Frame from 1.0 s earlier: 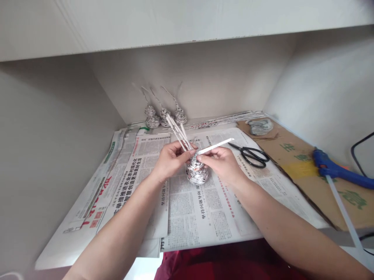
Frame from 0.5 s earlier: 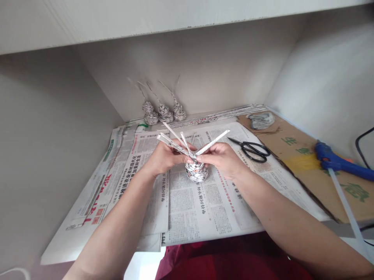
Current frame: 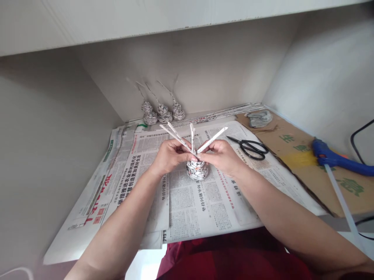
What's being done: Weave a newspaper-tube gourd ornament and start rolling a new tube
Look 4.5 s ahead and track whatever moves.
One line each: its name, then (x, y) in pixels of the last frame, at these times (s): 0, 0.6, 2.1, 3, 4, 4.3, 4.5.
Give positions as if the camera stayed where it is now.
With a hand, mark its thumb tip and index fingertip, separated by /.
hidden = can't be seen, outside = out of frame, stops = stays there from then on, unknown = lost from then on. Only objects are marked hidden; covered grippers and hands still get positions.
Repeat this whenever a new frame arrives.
blue hot glue gun: (330, 157) (330, 157) (330, 157) (330, 157) (328, 156) (327, 149) (326, 138)
right hand: (196, 156)/(198, 154) (197, 154)/(200, 155) (198, 154)/(200, 156) (201, 152)/(202, 155) (350, 168)/(347, 151) unknown

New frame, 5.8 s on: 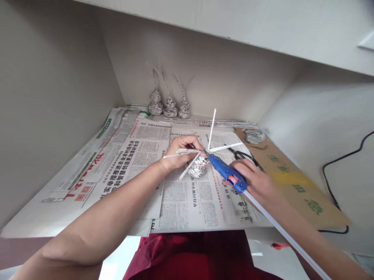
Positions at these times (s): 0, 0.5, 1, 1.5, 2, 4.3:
blue hot glue gun: (228, 173) (234, 173) (227, 175) (225, 176) (232, 173) (297, 185)
right hand: (228, 177)/(228, 175) (236, 175)/(233, 173) (239, 170)/(230, 165) (236, 171)/(229, 166) (231, 176)/(229, 172) (306, 185)/(303, 181)

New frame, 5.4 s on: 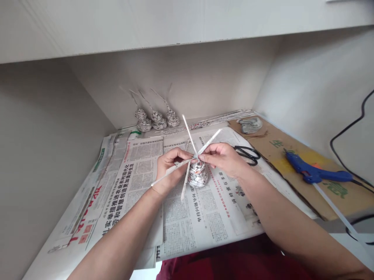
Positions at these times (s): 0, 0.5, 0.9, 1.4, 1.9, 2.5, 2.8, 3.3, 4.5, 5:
left hand: (197, 163)/(191, 160) (198, 164)/(193, 162) (195, 158)/(191, 155) (193, 156)/(191, 156) (193, 157)/(191, 157) (196, 157)/(194, 157) (193, 160)/(199, 161) (200, 161)/(191, 150) (196, 156)/(196, 158) (197, 155)/(194, 156)

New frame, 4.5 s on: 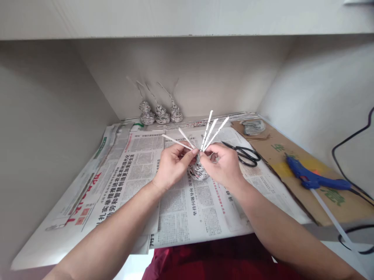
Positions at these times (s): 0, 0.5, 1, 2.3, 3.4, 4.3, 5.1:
right hand: (202, 154)/(205, 158) (204, 151)/(203, 154) (202, 149)/(201, 152) (200, 147)/(199, 149) (203, 147)/(203, 150) (197, 154)/(201, 150) (203, 146)/(206, 150)

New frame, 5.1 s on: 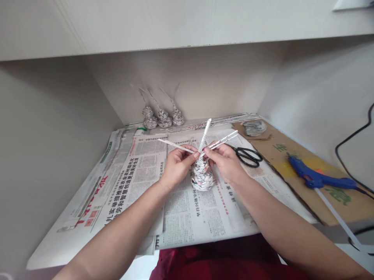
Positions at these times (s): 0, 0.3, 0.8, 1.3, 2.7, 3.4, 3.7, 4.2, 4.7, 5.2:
left hand: (202, 154)/(198, 153) (202, 157)/(199, 156) (199, 155)/(197, 155) (200, 154)/(196, 155) (205, 160)/(202, 156) (198, 154)/(199, 150) (199, 152)/(197, 148) (191, 144)/(189, 147) (189, 142)/(185, 153) (195, 148)/(196, 150)
right hand: (203, 148)/(207, 152) (203, 149)/(207, 152) (204, 152)/(204, 151) (199, 154)/(201, 154) (198, 156)/(205, 157) (198, 154)/(199, 154) (200, 152)/(201, 154) (203, 149)/(206, 152) (204, 148)/(207, 152) (208, 144)/(210, 149)

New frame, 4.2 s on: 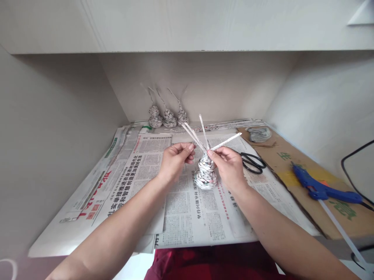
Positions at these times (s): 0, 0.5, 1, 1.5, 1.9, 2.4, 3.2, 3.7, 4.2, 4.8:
left hand: (197, 146)/(194, 149) (195, 144)/(190, 154) (201, 149)/(201, 152) (164, 137)/(166, 151) (205, 154)/(201, 154) (205, 153)/(202, 153) (202, 151)/(195, 149) (204, 152)/(200, 150) (202, 151)/(196, 151) (203, 151)/(199, 150)

